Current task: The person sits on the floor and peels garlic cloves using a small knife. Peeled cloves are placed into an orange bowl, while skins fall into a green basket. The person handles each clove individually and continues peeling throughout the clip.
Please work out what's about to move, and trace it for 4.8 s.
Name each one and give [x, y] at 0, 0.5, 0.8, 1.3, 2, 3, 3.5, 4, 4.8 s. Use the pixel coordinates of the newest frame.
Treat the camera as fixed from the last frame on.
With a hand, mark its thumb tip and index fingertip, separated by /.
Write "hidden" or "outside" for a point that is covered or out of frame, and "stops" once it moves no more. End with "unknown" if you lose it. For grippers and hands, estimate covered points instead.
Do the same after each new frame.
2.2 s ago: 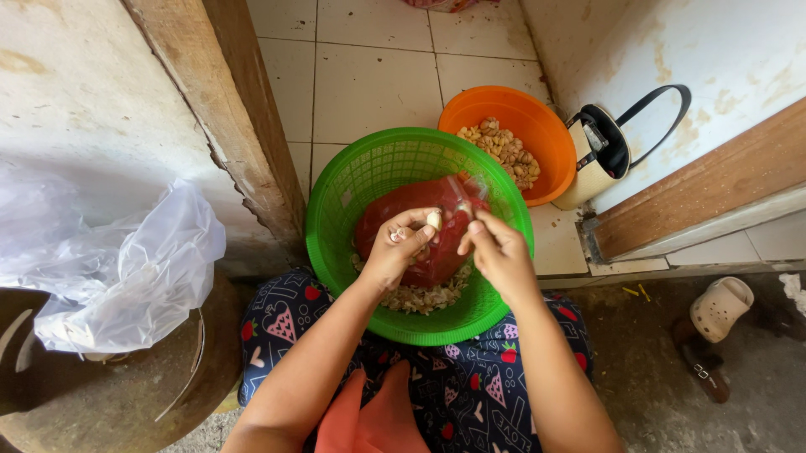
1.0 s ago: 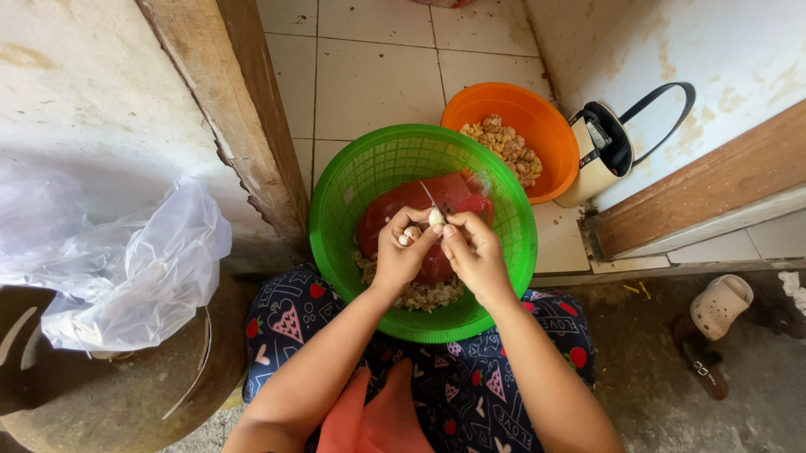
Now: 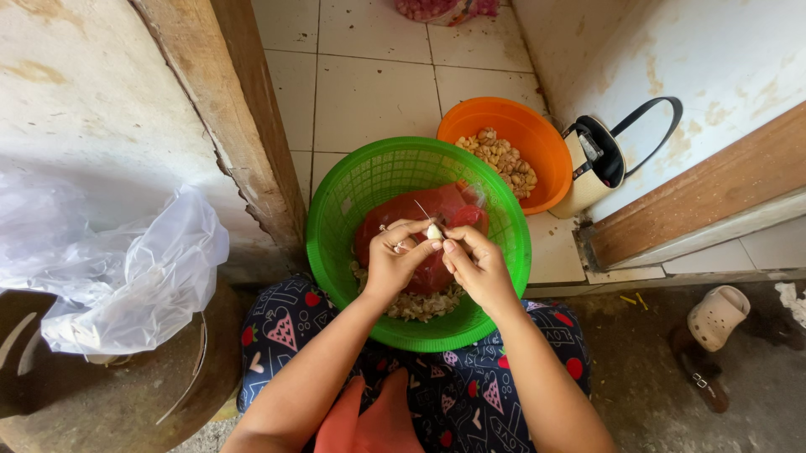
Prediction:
small knife: [431, 220] [444, 220] [435, 226] [457, 214] [482, 218] [457, 227] [519, 186] [443, 227] [446, 226]
garlic clove: [433, 233] [436, 230] [434, 236] [432, 231] [439, 236] [447, 246] [514, 198] hidden hidden
handful of unpeeled garlic cloves: [403, 245] [396, 242] [405, 243] [395, 239] [403, 240] [411, 250] [416, 255] [421, 268] [416, 267]
left hand: [439, 245]/[434, 224] [428, 237]/[434, 220] [437, 244]/[433, 230] [428, 235]/[435, 217] [432, 236]/[441, 226] [435, 246]/[444, 241] [414, 231]/[422, 246] [425, 232]/[442, 237] [429, 235]/[445, 239]
right hand: [447, 244]/[438, 241] [457, 237]/[450, 242] [450, 244]/[442, 245] [470, 231]/[464, 237] [461, 239]/[463, 228] [447, 253]/[459, 249] [500, 200]/[517, 179] [432, 254]/[440, 239] [435, 249]/[448, 248]

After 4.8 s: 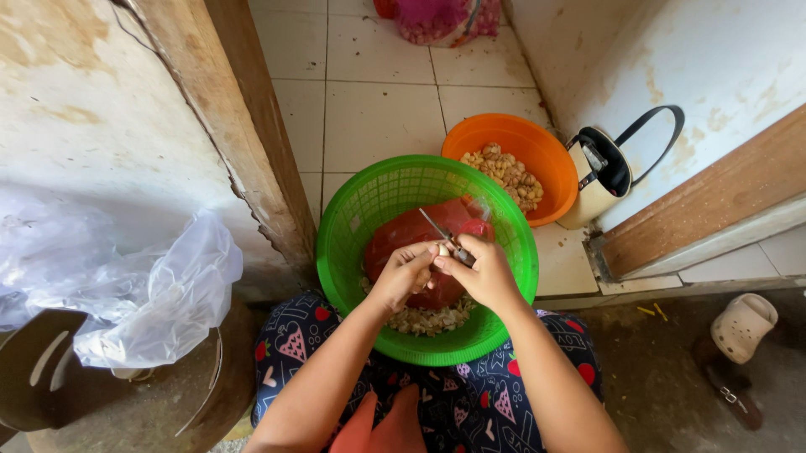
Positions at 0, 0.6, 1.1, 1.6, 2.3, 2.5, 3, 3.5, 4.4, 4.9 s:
small knife: [447, 238] [471, 225] [446, 244] [450, 238] [438, 250] [438, 251] [435, 247] [435, 251] [436, 250] [458, 226]
garlic clove: [443, 249] [457, 235] [439, 251] [434, 246] [428, 254] [428, 255] [431, 255] [434, 263] [439, 260] [436, 254]
handful of unpeeled garlic cloves: [421, 279] [424, 263] [420, 280] [422, 263] hidden hidden hidden hidden hidden [416, 258]
left hand: [432, 247]/[448, 251] [420, 240]/[438, 244] [432, 250]/[439, 256] [430, 253]/[435, 243] [431, 250]/[436, 248] [430, 250]/[434, 249] [434, 255]/[432, 255] [438, 264]/[439, 261] [436, 258]/[441, 258] [439, 259]/[439, 245]
right hand: [437, 260]/[450, 260] [455, 243]/[458, 235] [444, 254]/[449, 245] [455, 251]/[452, 221] [448, 265]/[441, 238] [449, 266]/[441, 240] [445, 261]/[442, 248] [446, 265]/[450, 265] [451, 264]/[455, 273] [469, 246]/[458, 246]

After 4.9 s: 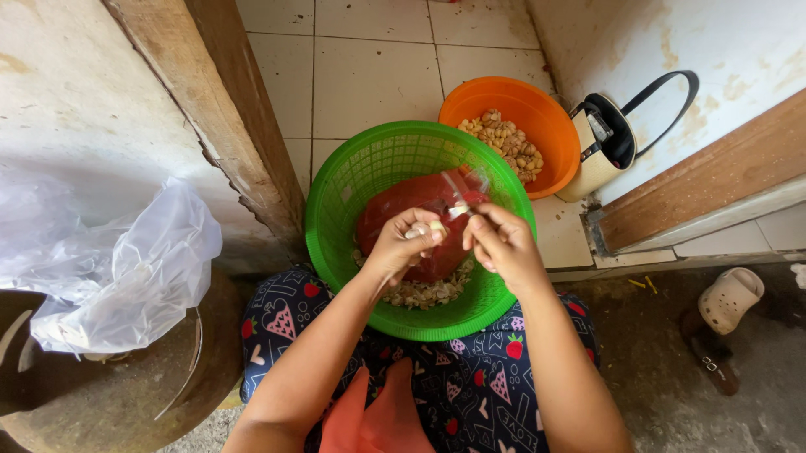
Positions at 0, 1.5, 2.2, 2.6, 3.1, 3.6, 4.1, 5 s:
small knife: [461, 199] [431, 218] [433, 213] [428, 214] [441, 213] [428, 216] [442, 209] [436, 214]
garlic clove: [436, 228] [430, 215] [436, 226] [428, 221] [433, 216] [429, 212] stops
left hand: [439, 233]/[439, 218] [431, 228]/[426, 215] [438, 233]/[432, 224] [430, 226]/[423, 220] [429, 224]/[432, 216] stops
right hand: [472, 221]/[460, 220] [445, 240]/[439, 213] [441, 231]/[439, 231] [436, 235]/[432, 222] [453, 230]/[445, 230] [442, 238]/[436, 214] [451, 226]/[443, 219] [446, 229]/[438, 222]

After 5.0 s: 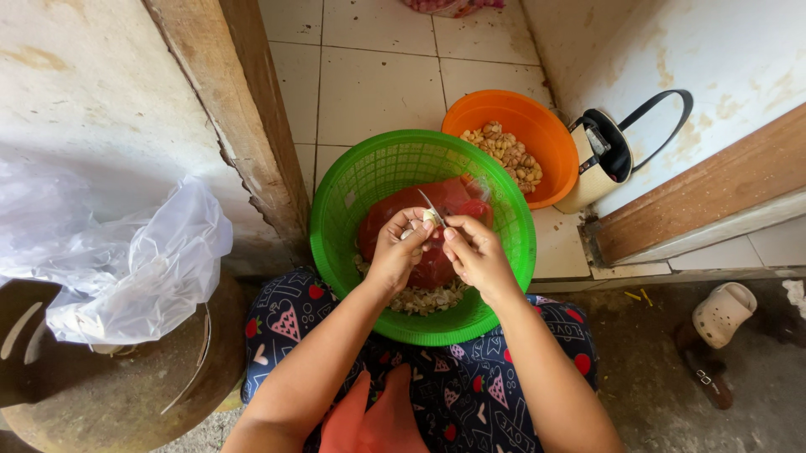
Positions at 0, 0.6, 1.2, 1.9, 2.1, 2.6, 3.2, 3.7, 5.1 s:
small knife: [440, 216] [443, 215] [442, 216] [474, 198] [456, 217] [442, 220] [471, 205] [488, 208] [524, 206]
garlic clove: [429, 216] [426, 220] [433, 222] [433, 218] [430, 218] [422, 222] [438, 238] [436, 239] [533, 130]
handful of unpeeled garlic cloves: [408, 233] [409, 231] [411, 232] [425, 244] [427, 239] [425, 242] [430, 255] hidden [421, 257]
left hand: [428, 224]/[428, 216] [433, 226]/[429, 212] [437, 229]/[434, 223] [429, 219]/[439, 207] [428, 218]/[436, 210] [426, 221]/[430, 222] [441, 237]/[451, 227] [436, 243]/[439, 232] [425, 231]/[428, 217]
right hand: [449, 232]/[441, 225] [453, 234]/[446, 227] [453, 234]/[442, 218] [481, 221]/[476, 201] [467, 236]/[463, 214] [455, 235]/[447, 214] [478, 218]/[475, 197] [475, 232]/[478, 233] [506, 213]/[523, 195]

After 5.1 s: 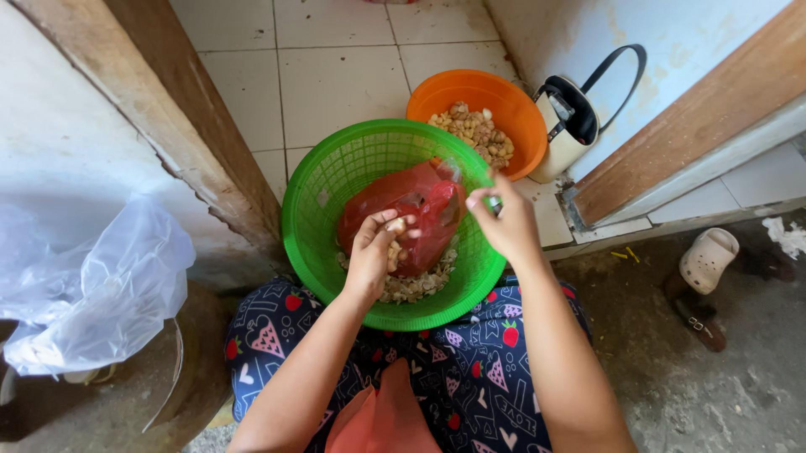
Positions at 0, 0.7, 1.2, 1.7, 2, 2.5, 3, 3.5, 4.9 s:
small knife: [489, 191] [431, 210] [428, 223] [405, 229] [402, 228] [399, 222] [401, 222] [409, 217] [434, 186]
garlic clove: [395, 225] [412, 231] [418, 236] [397, 233] [393, 230] [399, 230] [409, 233] [414, 233] [396, 218]
handful of unpeeled garlic cloves: [393, 255] [402, 256] [403, 263] [396, 256] [394, 256] [399, 256] [400, 258] [402, 260] [374, 236]
left hand: [393, 228]/[395, 214] [407, 235]/[401, 208] [409, 234]/[424, 230] [397, 227]/[404, 228] [397, 226]/[402, 230] [400, 227]/[403, 231] [409, 236]/[412, 238] [406, 231]/[418, 229] [397, 229]/[396, 204]
right hand: [471, 200]/[486, 180] [422, 235]/[429, 227] [422, 242]/[421, 225] [419, 240]/[406, 212] [416, 240]/[408, 222] [411, 235]/[410, 224] [418, 234]/[421, 236] [427, 229]/[433, 238] [443, 206]/[432, 196]

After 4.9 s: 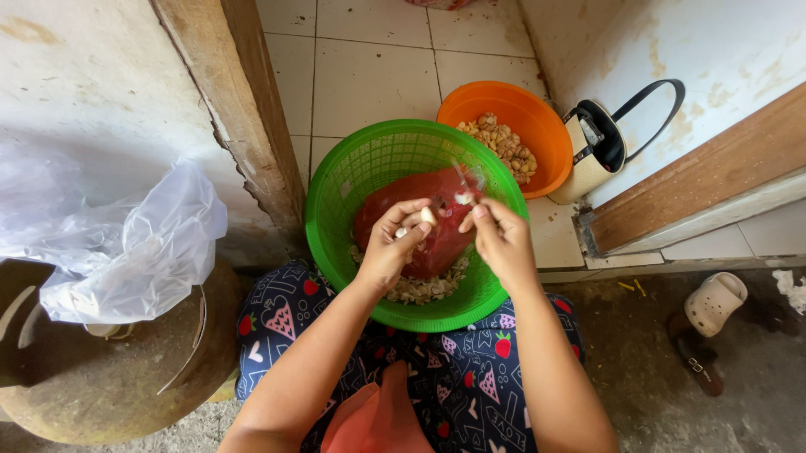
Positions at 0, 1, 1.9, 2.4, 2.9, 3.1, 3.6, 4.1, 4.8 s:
small knife: [469, 190] [425, 217] [442, 208] [427, 218] [436, 209] [442, 209] [424, 213] [437, 207] [441, 207]
left hand: [427, 227]/[428, 203] [425, 225]/[421, 215] [428, 228]/[436, 213] [429, 229]/[430, 221] [431, 228]/[436, 212] [423, 224]/[430, 205] [428, 229]/[424, 215] [420, 223]/[425, 205] [424, 221]/[427, 207]
right hand: [476, 210]/[465, 199] [439, 237]/[430, 214] [457, 222]/[451, 233] [439, 237]/[433, 216] [451, 226]/[442, 227] [455, 224]/[445, 229] [441, 233]/[434, 217] [451, 226]/[438, 215] [457, 224]/[443, 214]

